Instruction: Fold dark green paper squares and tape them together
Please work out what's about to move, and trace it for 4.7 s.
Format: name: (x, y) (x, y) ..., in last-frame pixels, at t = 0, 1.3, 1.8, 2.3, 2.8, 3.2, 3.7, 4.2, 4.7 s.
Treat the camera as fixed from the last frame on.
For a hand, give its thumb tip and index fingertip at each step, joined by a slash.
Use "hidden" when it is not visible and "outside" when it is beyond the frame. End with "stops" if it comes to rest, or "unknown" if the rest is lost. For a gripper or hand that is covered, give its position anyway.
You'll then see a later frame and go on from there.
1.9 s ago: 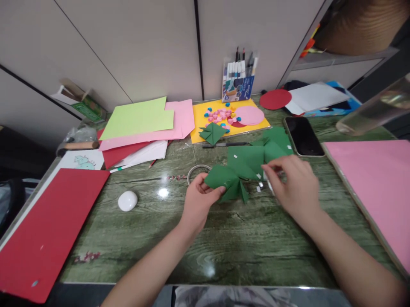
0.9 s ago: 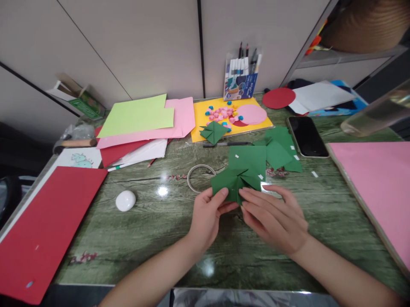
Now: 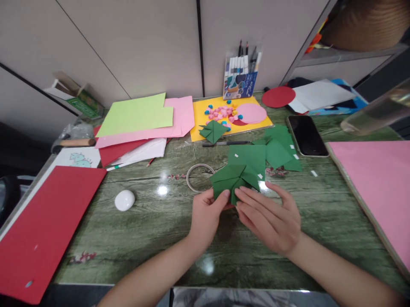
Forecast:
folded dark green paper assembly: (234, 181) (238, 191) (232, 195) (233, 193) (231, 191) (231, 198) (248, 178) (243, 172) (242, 169)
thin roll of white tape: (201, 177) (201, 177) (201, 177) (201, 177) (201, 177) (201, 177) (201, 178) (200, 178) (240, 193)
left hand: (229, 193)/(234, 195) (239, 200)/(239, 199) (235, 196)/(225, 189) (239, 199)/(226, 183) (236, 198)/(225, 181) (236, 198)/(223, 186) (214, 186)/(217, 177) (209, 190)/(209, 189) (242, 207)/(239, 207)
right hand: (240, 209)/(238, 209) (248, 188)/(248, 178) (243, 189)/(246, 193) (244, 188)/(247, 192) (240, 195)/(246, 195) (238, 199)/(246, 200) (256, 175)/(266, 181) (263, 168)/(264, 159) (246, 205)/(239, 190)

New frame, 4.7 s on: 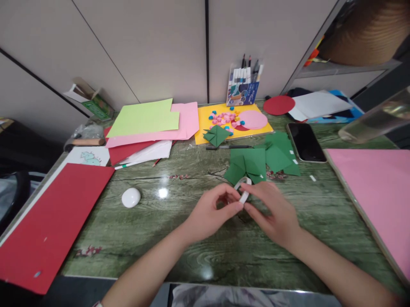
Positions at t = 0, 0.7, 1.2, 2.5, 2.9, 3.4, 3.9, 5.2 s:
folded dark green paper assembly: (243, 171) (243, 171) (243, 171) (243, 171) (243, 171) (239, 177) (244, 173) (225, 181)
thin roll of white tape: (242, 190) (230, 183) (228, 181) (223, 183) (231, 189) (199, 163) stops
left hand: (243, 204)/(241, 204) (239, 200)/(238, 189) (234, 200)/(237, 181) (235, 201)/(239, 191) (242, 210)/(249, 203) (208, 174)/(212, 167) (227, 182)/(225, 173) (229, 185)/(223, 177)
right hand: (247, 204)/(241, 189) (249, 199)/(244, 190) (249, 201)/(241, 192) (244, 194)/(244, 196) (249, 186)/(250, 188) (239, 192)/(236, 172) (248, 189)/(265, 162) (248, 197)/(267, 171)

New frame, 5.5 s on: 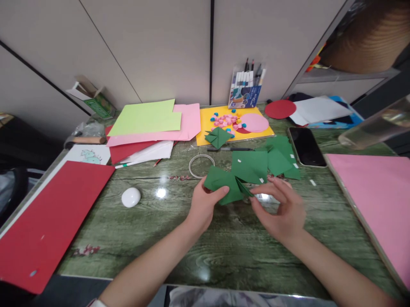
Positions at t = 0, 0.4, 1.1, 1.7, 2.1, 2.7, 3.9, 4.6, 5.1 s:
folded dark green paper assembly: (226, 184) (226, 189) (227, 190) (225, 190) (226, 192) (224, 190) (235, 190) (228, 186) (225, 187)
left hand: (229, 188)/(222, 180) (233, 194)/(225, 184) (237, 197)/(233, 192) (232, 191)/(228, 185) (235, 195)/(230, 189) (235, 194)/(231, 192) (241, 199)/(236, 192) (229, 187)/(226, 183) (227, 189)/(225, 183)
right hand: (254, 198)/(267, 178) (243, 213)/(245, 221) (236, 228)/(233, 231) (245, 210)/(244, 214) (248, 213)/(242, 215) (236, 224)/(228, 223) (243, 194)/(247, 171) (248, 198)/(266, 171) (253, 195)/(244, 183)

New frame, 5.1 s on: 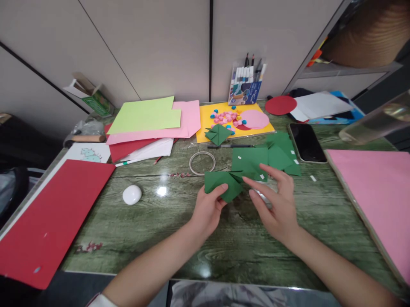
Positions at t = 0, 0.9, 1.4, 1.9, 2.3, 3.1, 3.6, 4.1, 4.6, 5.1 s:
folded dark green paper assembly: (225, 183) (222, 179) (222, 179) (223, 179) (222, 179) (221, 179) (221, 180) (217, 177) (221, 179) (219, 181)
left hand: (228, 185)/(225, 179) (222, 183)/(220, 178) (223, 184)/(218, 178) (222, 183)/(218, 178) (222, 183)/(219, 178) (224, 183)/(220, 177) (224, 183)/(220, 177) (221, 180)/(217, 173) (228, 185)/(224, 178) (224, 184)/(220, 180)
right hand: (253, 191)/(244, 179) (236, 206)/(227, 181) (236, 202)/(227, 180) (237, 201)/(227, 180) (236, 202)/(226, 180) (237, 204)/(227, 182) (238, 202)/(229, 185) (240, 204)/(232, 189) (240, 200)/(230, 182) (238, 212)/(225, 196)

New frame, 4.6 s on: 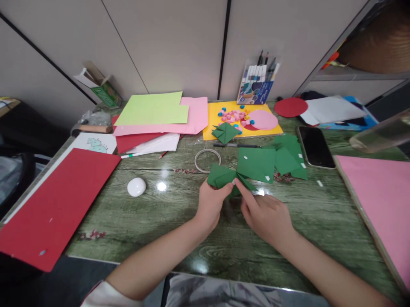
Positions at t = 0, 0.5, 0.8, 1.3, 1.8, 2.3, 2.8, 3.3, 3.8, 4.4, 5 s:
folded dark green paper assembly: (227, 177) (226, 179) (224, 180) (230, 181) (238, 178) stops
left hand: (234, 184)/(231, 177) (231, 182)/(227, 178) (230, 183)/(224, 177) (241, 190)/(232, 179) (245, 192)/(239, 179) (243, 191)/(237, 179) (243, 192)/(238, 181) stops
right hand: (245, 199)/(236, 181) (243, 211)/(232, 194) (248, 216)/(239, 203) (246, 202)/(241, 195) (253, 191)/(250, 188) (248, 192)/(247, 185) (251, 191)/(250, 188) stops

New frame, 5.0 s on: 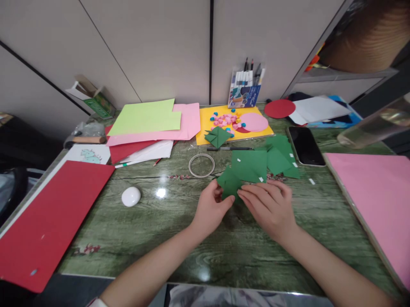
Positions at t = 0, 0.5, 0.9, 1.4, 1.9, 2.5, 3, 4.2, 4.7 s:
folded dark green paper assembly: (233, 182) (232, 181) (233, 180) (235, 184) (236, 186) (238, 185) (237, 187) (237, 194) (238, 196)
left hand: (237, 197)/(233, 184) (236, 197)/(233, 182) (236, 197)/(234, 186) (234, 194)/(234, 195) (234, 193)/(235, 195) (239, 199)/(238, 190) (236, 196)/(236, 189) (238, 198)/(230, 188) (238, 198)/(230, 189)

